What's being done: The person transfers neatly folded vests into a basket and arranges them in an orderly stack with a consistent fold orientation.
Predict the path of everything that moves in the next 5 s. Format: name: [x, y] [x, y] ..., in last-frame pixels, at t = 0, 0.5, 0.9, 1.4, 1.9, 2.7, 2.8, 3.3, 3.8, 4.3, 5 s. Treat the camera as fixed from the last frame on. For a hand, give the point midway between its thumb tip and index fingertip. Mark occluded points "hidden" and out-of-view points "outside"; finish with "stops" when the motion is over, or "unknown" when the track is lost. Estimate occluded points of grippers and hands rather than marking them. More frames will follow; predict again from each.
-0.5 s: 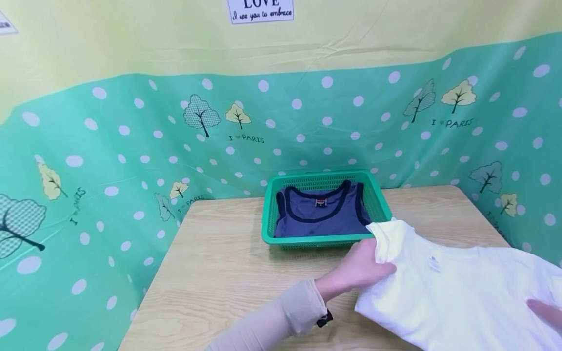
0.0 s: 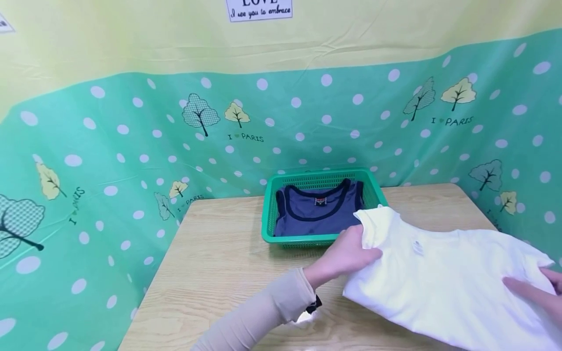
folded white vest: [457, 283] [437, 268] [417, 256] [396, 243] [374, 233] [350, 218] [347, 215] [339, 206] [332, 199] [328, 198] [326, 206]
left hand: [374, 251] [359, 240] [345, 232] [328, 223] [311, 216] [292, 201] [290, 200] [283, 192] [279, 187] [276, 187] [279, 197]

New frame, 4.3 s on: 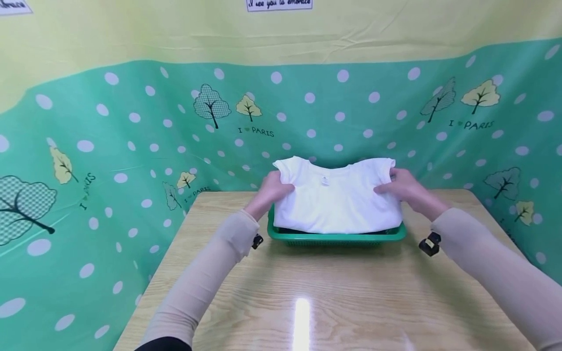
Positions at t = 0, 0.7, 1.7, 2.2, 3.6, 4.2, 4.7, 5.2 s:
folded white vest: [337, 198] [335, 206] stops
left hand: [285, 184] [287, 194] [287, 196] [286, 189] [295, 216] [301, 214] [303, 215] [302, 222]
right hand: [380, 183] [373, 193] [371, 193] [376, 182] [370, 201] [352, 210] [346, 221] [346, 224]

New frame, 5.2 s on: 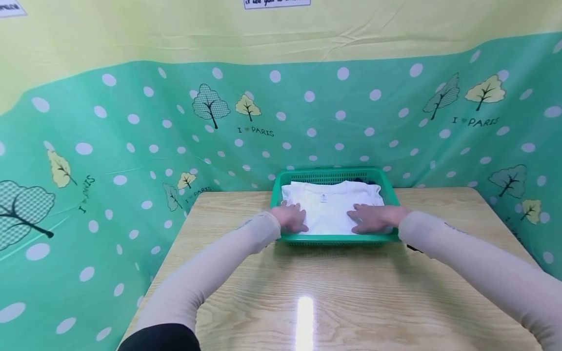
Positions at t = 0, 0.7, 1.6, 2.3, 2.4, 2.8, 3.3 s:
left hand: [303, 222] [302, 210] [304, 208] [299, 223] [297, 226] [293, 231] unknown
right hand: [347, 224] [343, 209] [337, 207] [341, 219] [344, 221] [347, 223] unknown

